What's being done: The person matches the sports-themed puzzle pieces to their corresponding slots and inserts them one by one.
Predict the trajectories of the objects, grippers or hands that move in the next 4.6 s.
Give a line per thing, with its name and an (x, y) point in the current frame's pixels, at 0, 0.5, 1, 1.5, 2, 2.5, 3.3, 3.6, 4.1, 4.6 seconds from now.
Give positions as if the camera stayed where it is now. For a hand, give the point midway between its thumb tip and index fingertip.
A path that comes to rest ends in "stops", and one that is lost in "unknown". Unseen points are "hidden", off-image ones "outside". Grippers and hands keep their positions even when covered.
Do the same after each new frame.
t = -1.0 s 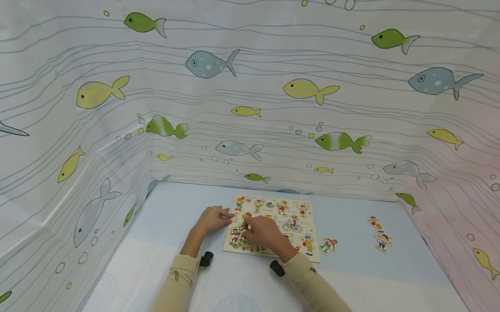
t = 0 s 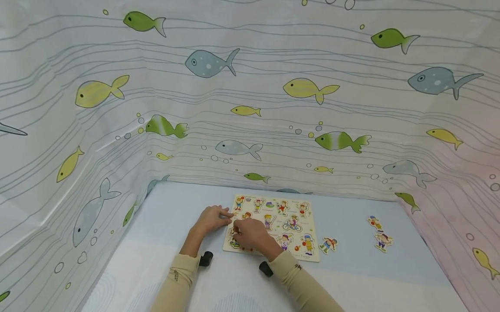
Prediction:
right hand: (230, 237) (230, 237) (233, 234) (244, 225) (251, 228) (258, 227) (276, 233) (282, 233) (291, 232) (299, 235)

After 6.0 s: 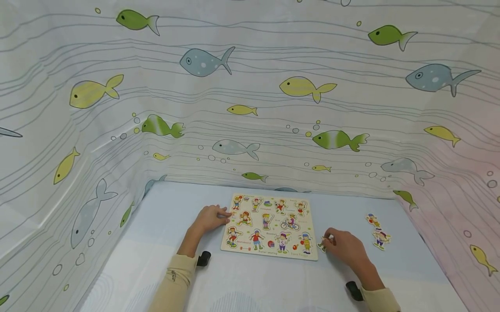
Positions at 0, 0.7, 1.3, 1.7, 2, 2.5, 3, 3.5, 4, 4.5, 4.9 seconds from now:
roller-skating child puzzle piece: (326, 243) (329, 244) (330, 243) (329, 242) (327, 241) (321, 241) (312, 239) (304, 238) (298, 236) (290, 234) (281, 233)
right hand: (321, 244) (326, 246) (328, 244) (328, 243) (326, 242) (318, 242) (309, 239) (300, 238) (294, 235) (285, 233) (276, 233)

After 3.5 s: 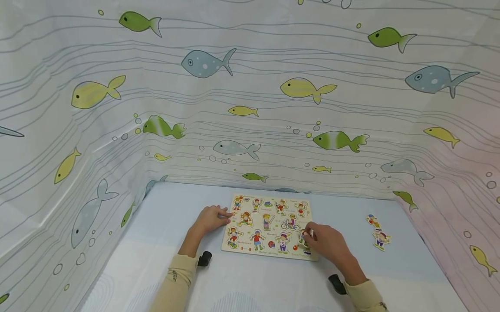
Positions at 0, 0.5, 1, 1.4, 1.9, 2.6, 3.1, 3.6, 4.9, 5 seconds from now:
roller-skating child puzzle piece: (305, 238) (299, 236) (291, 234) (282, 234) (274, 235) (264, 237) (258, 240) stops
right hand: (301, 238) (294, 235) (286, 233) (277, 234) (269, 235) (258, 237) (253, 240) stops

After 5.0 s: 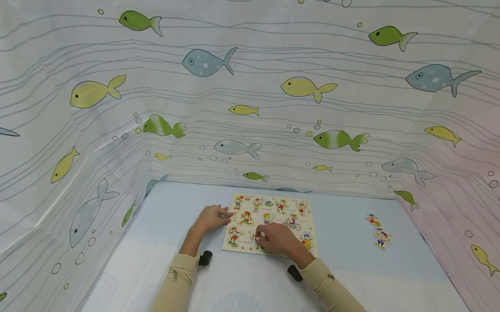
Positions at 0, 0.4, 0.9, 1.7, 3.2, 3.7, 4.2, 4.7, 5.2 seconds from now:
right hand: (253, 241) (258, 239) (272, 237) (298, 233) (353, 235) (367, 234) (378, 237) (380, 240) (380, 241)

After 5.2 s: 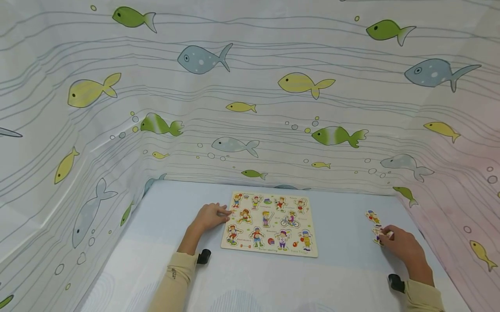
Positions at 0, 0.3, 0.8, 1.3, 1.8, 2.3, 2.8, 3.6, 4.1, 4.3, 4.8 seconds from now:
child in purple shorts puzzle piece: (381, 236) (381, 236) (375, 235) (364, 232) (352, 229) (344, 227) (334, 227) (320, 228) (308, 232) (303, 233) (292, 236)
right hand: (379, 238) (380, 238) (375, 235) (363, 232) (351, 229) (341, 228) (331, 228) (315, 228) (302, 231) (297, 232) (287, 236)

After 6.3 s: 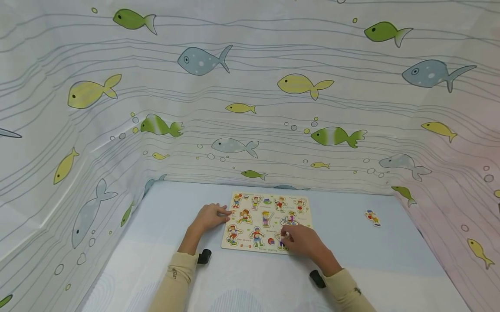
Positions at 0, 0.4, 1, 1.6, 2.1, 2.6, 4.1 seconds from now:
right hand: (278, 241) (281, 239) (299, 234) (320, 228) (338, 221) (355, 215) (374, 220)

